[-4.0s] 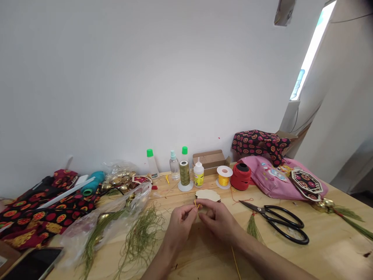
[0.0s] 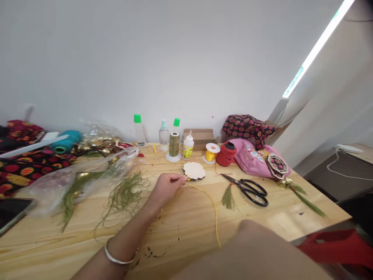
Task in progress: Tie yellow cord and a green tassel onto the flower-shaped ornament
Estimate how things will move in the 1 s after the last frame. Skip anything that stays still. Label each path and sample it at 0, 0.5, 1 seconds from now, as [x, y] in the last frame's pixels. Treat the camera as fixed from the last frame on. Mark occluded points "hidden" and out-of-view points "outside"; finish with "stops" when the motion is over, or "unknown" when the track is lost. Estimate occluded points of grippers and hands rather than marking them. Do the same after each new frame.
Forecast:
yellow cord: [215, 209] [215, 223] [211, 203]

